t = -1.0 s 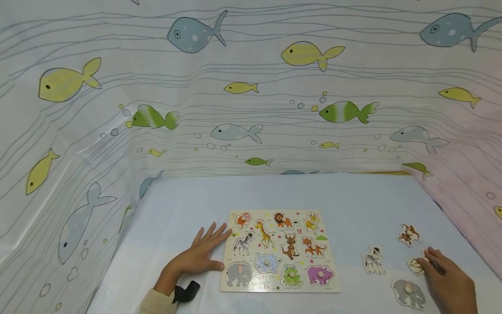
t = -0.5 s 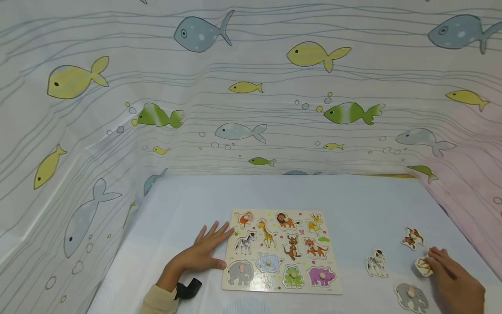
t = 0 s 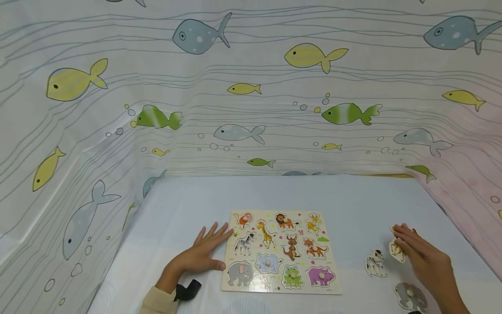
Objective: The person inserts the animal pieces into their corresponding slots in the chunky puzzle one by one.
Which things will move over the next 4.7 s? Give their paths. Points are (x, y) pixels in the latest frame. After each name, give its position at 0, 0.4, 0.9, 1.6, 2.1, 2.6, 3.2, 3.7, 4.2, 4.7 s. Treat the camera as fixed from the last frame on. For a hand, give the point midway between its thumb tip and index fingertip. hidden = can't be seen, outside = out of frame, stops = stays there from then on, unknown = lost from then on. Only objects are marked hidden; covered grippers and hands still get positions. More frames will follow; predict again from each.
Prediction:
yellow giraffe puzzle piece: (398, 249) (359, 236) (330, 226) (294, 224) (282, 223) (273, 228) (267, 238) stops
right hand: (394, 239) (352, 227) (323, 219) (285, 218) (272, 218) (263, 223) (258, 232) stops

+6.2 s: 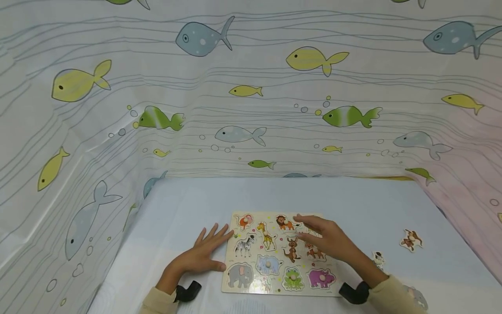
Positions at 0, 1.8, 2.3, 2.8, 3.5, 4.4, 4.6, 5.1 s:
gray elephant puzzle piece: (418, 297) hidden (405, 297) (406, 297) (376, 276) (314, 256) (300, 256) (280, 256)

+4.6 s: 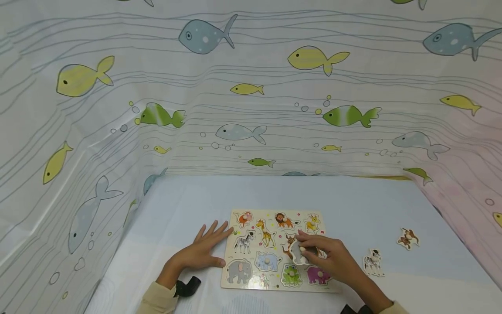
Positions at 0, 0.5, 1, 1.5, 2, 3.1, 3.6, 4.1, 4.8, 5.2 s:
gray elephant puzzle piece: (299, 252) (279, 252) (260, 258) (244, 265) (236, 271) (236, 272) (235, 273) (235, 270) (240, 269) (240, 269)
right hand: (297, 252) (275, 249) (254, 255) (238, 261) (230, 267) (229, 269) (228, 269) (229, 266) (320, 240) (368, 241)

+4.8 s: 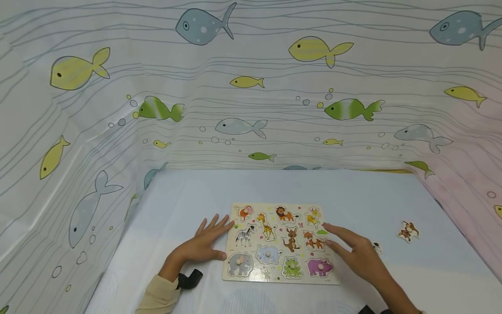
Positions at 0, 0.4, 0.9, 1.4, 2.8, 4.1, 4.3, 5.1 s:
black and white zebra puzzle piece: (376, 249) (376, 249) (376, 249) (372, 255) stops
right hand: (321, 236) (369, 237) (377, 244) (373, 246) (368, 252) stops

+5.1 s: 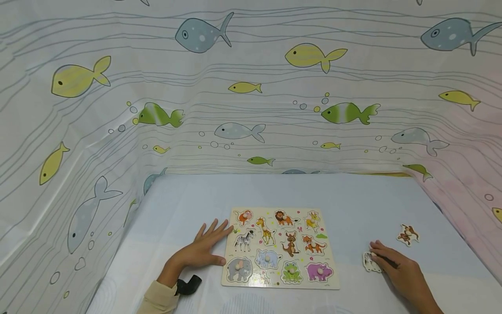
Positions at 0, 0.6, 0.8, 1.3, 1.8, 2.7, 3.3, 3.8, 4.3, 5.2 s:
black and white zebra puzzle piece: (371, 261) (372, 256) (372, 255) (370, 251) (368, 247) (352, 242) (338, 239) (325, 237) (315, 237) (288, 236)
right hand: (368, 254) (370, 251) (370, 249) (368, 245) (366, 243) (347, 237) (333, 233) (321, 232) (312, 231) (284, 231)

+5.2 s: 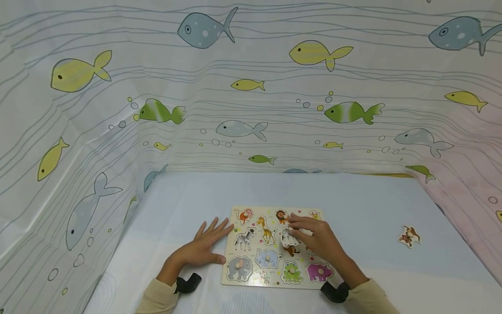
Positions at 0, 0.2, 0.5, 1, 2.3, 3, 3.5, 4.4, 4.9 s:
black and white zebra puzzle piece: (289, 235) (283, 235) (276, 235) (265, 236) (244, 239) stops
right hand: (285, 231) (280, 231) (273, 229) (261, 233) (240, 234) (238, 237) (238, 236) (237, 235) (241, 234)

